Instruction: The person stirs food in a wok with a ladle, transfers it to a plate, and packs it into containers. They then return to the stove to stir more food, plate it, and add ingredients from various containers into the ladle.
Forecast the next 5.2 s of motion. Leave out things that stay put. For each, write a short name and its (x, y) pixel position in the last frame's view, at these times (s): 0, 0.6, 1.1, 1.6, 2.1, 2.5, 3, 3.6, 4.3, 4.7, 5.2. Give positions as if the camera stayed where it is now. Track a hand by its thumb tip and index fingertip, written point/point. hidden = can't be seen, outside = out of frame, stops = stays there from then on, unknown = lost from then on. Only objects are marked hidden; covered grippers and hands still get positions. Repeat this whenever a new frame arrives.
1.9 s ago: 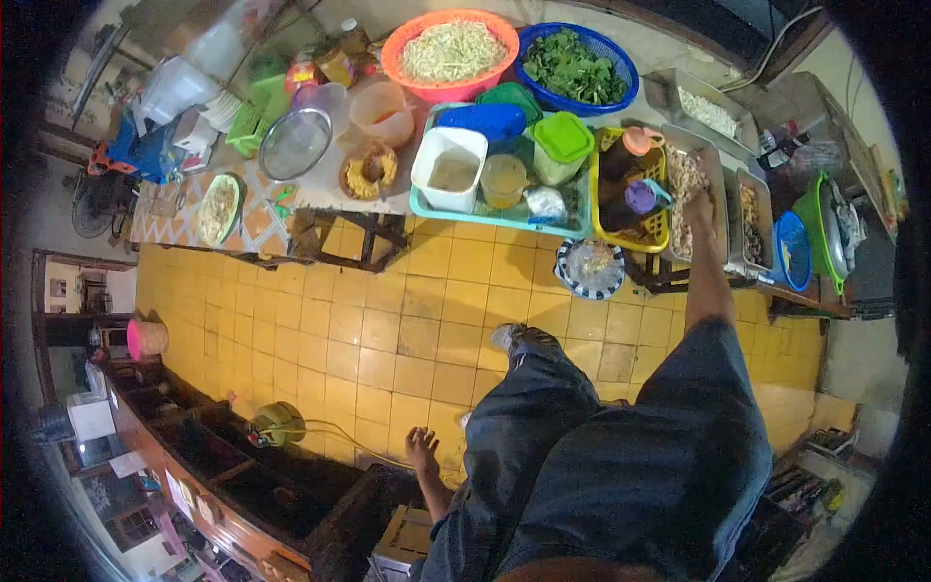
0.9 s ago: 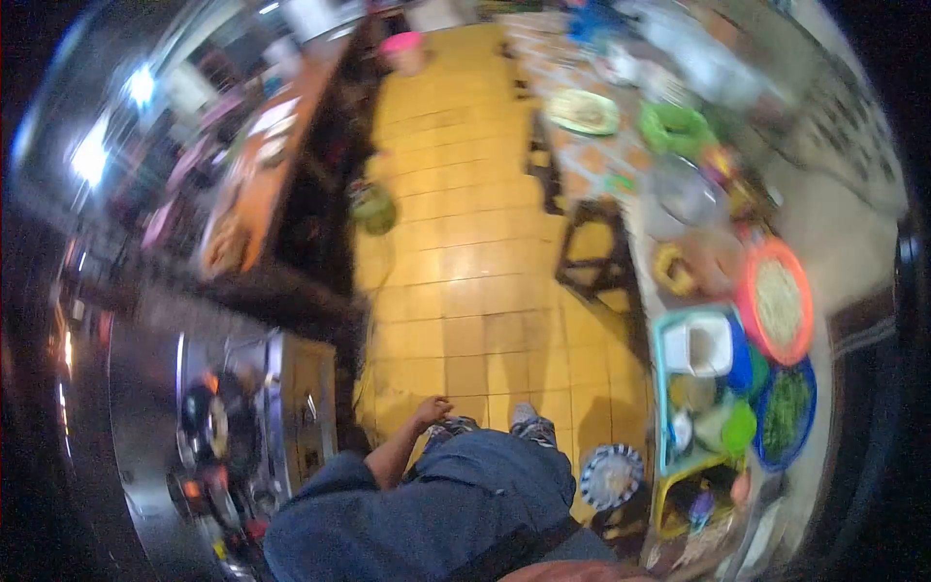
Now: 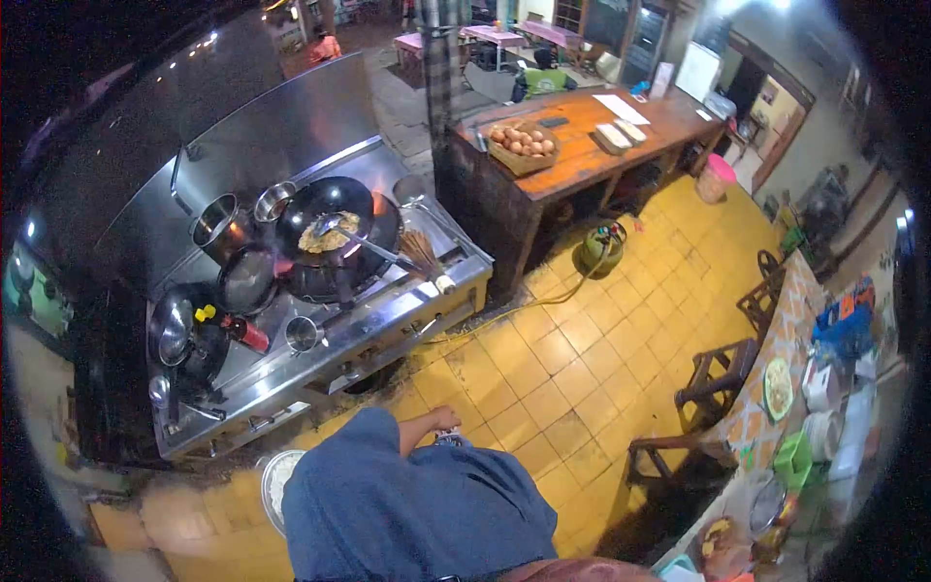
long-handled metal ladle: (371, 247) (371, 247) (363, 227) (348, 228) (342, 223) (364, 231) (356, 233) (349, 230) (365, 206) (370, 215) (353, 222)
left hand: (460, 424)/(455, 426) (394, 430)/(392, 427) (368, 405)/(370, 409) (360, 299)/(353, 306) (346, 248)/(347, 255) (346, 261)/(344, 267) (357, 280)/(357, 284) (337, 254)/(339, 261) (360, 280)/(360, 288) stops
right hand: (684, 515)/(689, 507) (419, 224)/(413, 225) (399, 256)/(395, 237) (392, 231)/(386, 223) (392, 220)/(382, 212) (419, 241)/(402, 224) (387, 244)/(390, 243) (411, 224)/(393, 219) (405, 216)/(405, 216) (393, 235)/(396, 230) (379, 230)/(380, 227)

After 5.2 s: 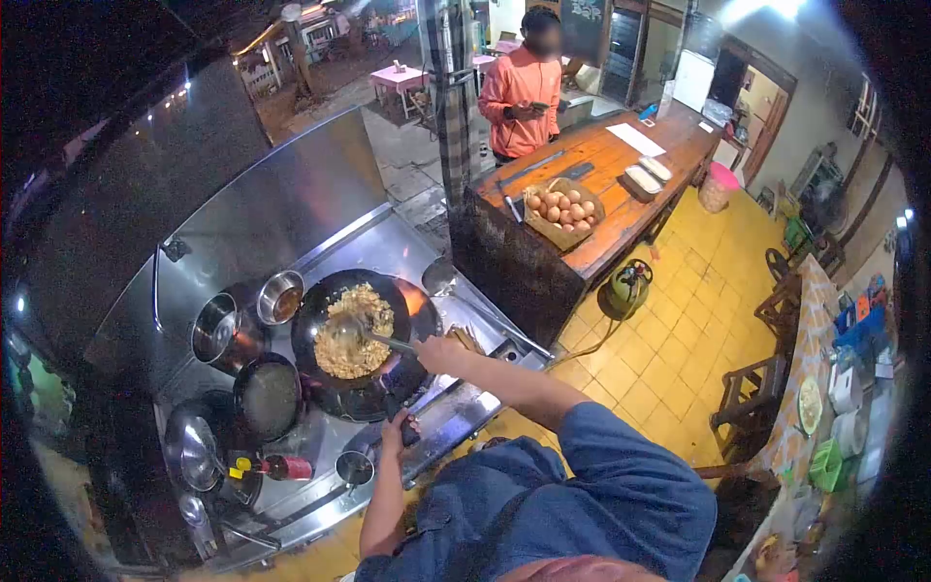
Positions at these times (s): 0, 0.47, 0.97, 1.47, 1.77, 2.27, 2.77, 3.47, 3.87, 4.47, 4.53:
black wok with handle: (352, 327) (352, 324) (354, 325) (366, 357) (371, 346) (357, 351) (340, 333) (346, 359) (352, 356) (345, 333) (343, 333)
long-handled metal ladle: (390, 342) (403, 355) (387, 361) (405, 356) (409, 364) (419, 332) (384, 332) (393, 369) (413, 355) (398, 346) (404, 355)
left hand: (405, 409)/(406, 415) (402, 412)/(403, 416) (403, 411)/(405, 413) (407, 405)/(410, 414) (419, 421)/(419, 429) (427, 428)/(429, 438) (410, 407)/(408, 409) (398, 403)/(401, 411) (402, 410)/(406, 417) stops
right hand: (424, 352)/(423, 346) (439, 382)/(435, 362) (427, 381)/(415, 359) (458, 359)/(450, 353) (467, 377)/(447, 361) (464, 347)/(454, 339) (427, 351)/(423, 336) (464, 362)/(445, 352) (475, 359)/(452, 348) (449, 376)/(438, 353) (453, 394)/(445, 370)

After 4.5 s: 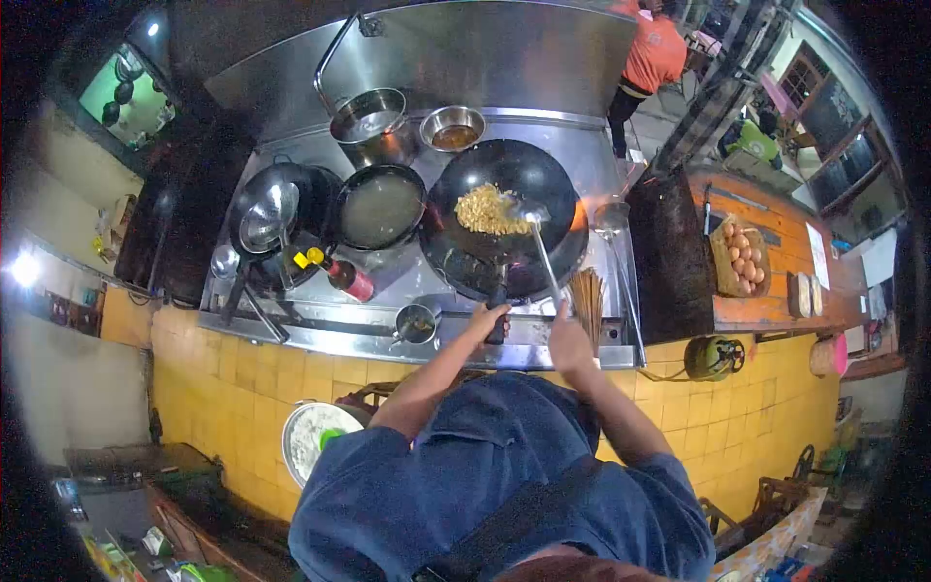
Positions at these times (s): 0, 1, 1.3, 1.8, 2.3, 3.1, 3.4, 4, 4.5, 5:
black wok with handle: (505, 201) (503, 238) (511, 231) (502, 224) (506, 200) (502, 231) (512, 227) (524, 223) (511, 200) (482, 237)
long-handled metal ladle: (545, 262) (558, 282) (556, 276) (576, 236) (529, 273) (552, 273) (562, 267) (567, 242) (531, 267) (531, 271)
left hand: (509, 305)/(506, 310) (522, 315)/(518, 328) (531, 345)/(527, 357) (509, 322)/(508, 329) (514, 307)/(513, 308) (539, 342)/(535, 354) (532, 352)/(529, 360) (512, 319)/(510, 326) (514, 307)/(513, 311) (526, 305)/(521, 313)
right hand: (559, 329)/(568, 304) (600, 326)/(597, 300) (602, 330)/(598, 300) (609, 304)/(610, 272) (553, 318)/(556, 292) (601, 314)/(599, 291) (597, 315)/(601, 294) (597, 309)/(604, 279) (549, 324)/(552, 298) (592, 315)/(588, 295)

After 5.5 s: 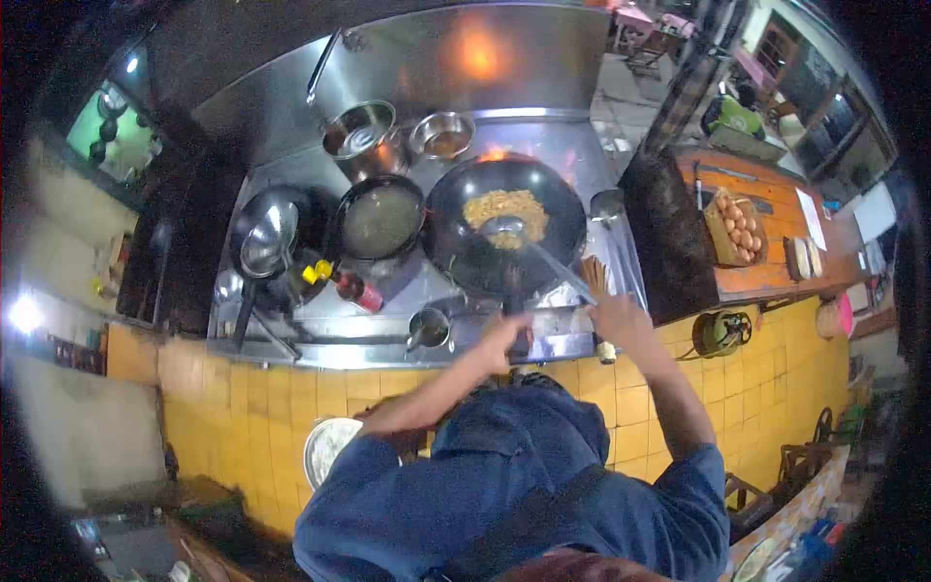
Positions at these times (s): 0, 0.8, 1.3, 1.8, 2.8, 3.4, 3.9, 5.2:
black wok with handle: (506, 227) (505, 223) (505, 203) (500, 197) (593, 318) stops
long-handled metal ladle: (554, 266) (549, 274) (535, 235) (527, 260) (722, 413) (774, 497) (796, 514) (798, 533)
metal spoon: hidden hidden hidden hidden hidden (692, 578) (692, 578) outside
left hand: (537, 320)/(536, 328) (521, 330)/(521, 338) (518, 302)/(516, 306) (509, 324)/(511, 329) (703, 448)/(697, 449) (754, 506)/(753, 501) (786, 514)/(788, 509) (811, 507)/(810, 506)
right hand: (594, 314)/(599, 299) (581, 320)/(586, 310) (562, 297)/(567, 273) (542, 296)/(546, 292) (695, 479)/(716, 463) (704, 570)/(699, 572) (731, 561)/(726, 567) outside

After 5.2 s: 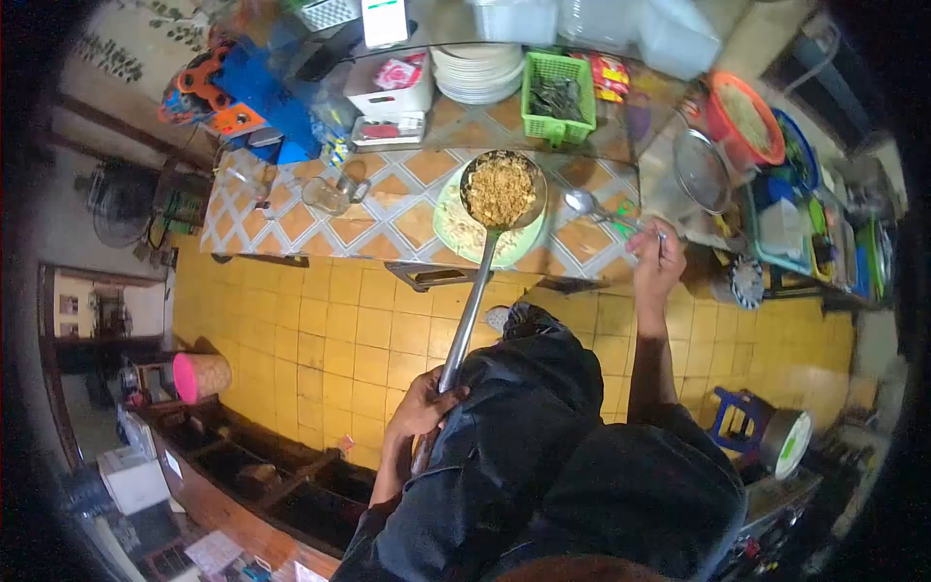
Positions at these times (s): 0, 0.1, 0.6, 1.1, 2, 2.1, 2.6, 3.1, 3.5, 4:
long-handled metal ladle: (473, 298) (484, 307) (544, 356) (597, 341) (660, 284) (652, 284) (566, 275) (568, 290) (632, 237) (668, 95)
metal spoon: (605, 214) (603, 206) (648, 278) (687, 272) (811, 353) (822, 384) (808, 399) (629, 223) (618, 155) hidden
left hand: (467, 391)/(463, 386) (471, 399)/(468, 390) (509, 429)/(502, 427) (563, 414)/(551, 413) (647, 369)/(636, 368) (641, 366)/(631, 367) (568, 358)/(556, 364) (606, 346)/(602, 353) (683, 246)/(680, 256) (663, 76)/(671, 84)
right hand: (647, 228)/(640, 225) (648, 239)/(642, 230) (680, 297)/(673, 289) (712, 286)/(705, 279) (867, 311)/(861, 309) (880, 319)/(871, 324) (859, 286)/(848, 293) (645, 232)/(641, 229) (641, 178)/(632, 153) (541, 78)/(521, 73)

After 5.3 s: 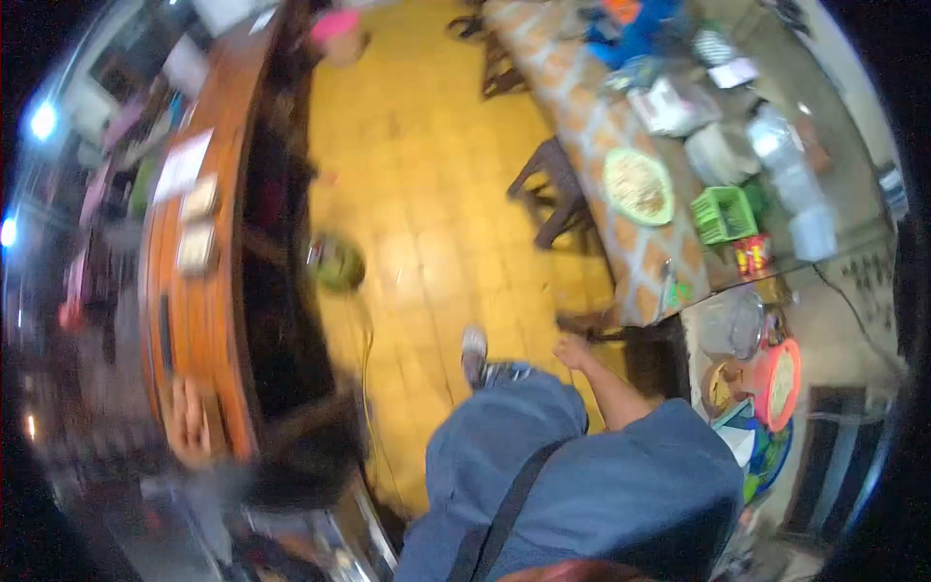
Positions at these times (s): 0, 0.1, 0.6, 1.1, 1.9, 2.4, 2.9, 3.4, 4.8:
brown paper food container: hidden (806, 144) (806, 144) (802, 134) (820, 134) (675, 4) (357, 9) (221, 105) (143, 261)
left hand: (249, 530)/(252, 512) (236, 460)/(248, 448) (311, 282)/(317, 286) (427, 159)/(427, 165) (452, 188)/(450, 196) (469, 137)/(465, 144) (347, 80)/(356, 90) (369, 324)/(374, 322) (418, 540)/(420, 536)
right hand: (556, 353)/(562, 352) (567, 268)/(571, 270) (743, 119)/(754, 116) (807, 145)/(811, 143) (803, 115)/(805, 112) (672, 31)/(670, 28) (419, 42)/(407, 38) (257, 110)/(250, 115) (293, 573)/(314, 570)

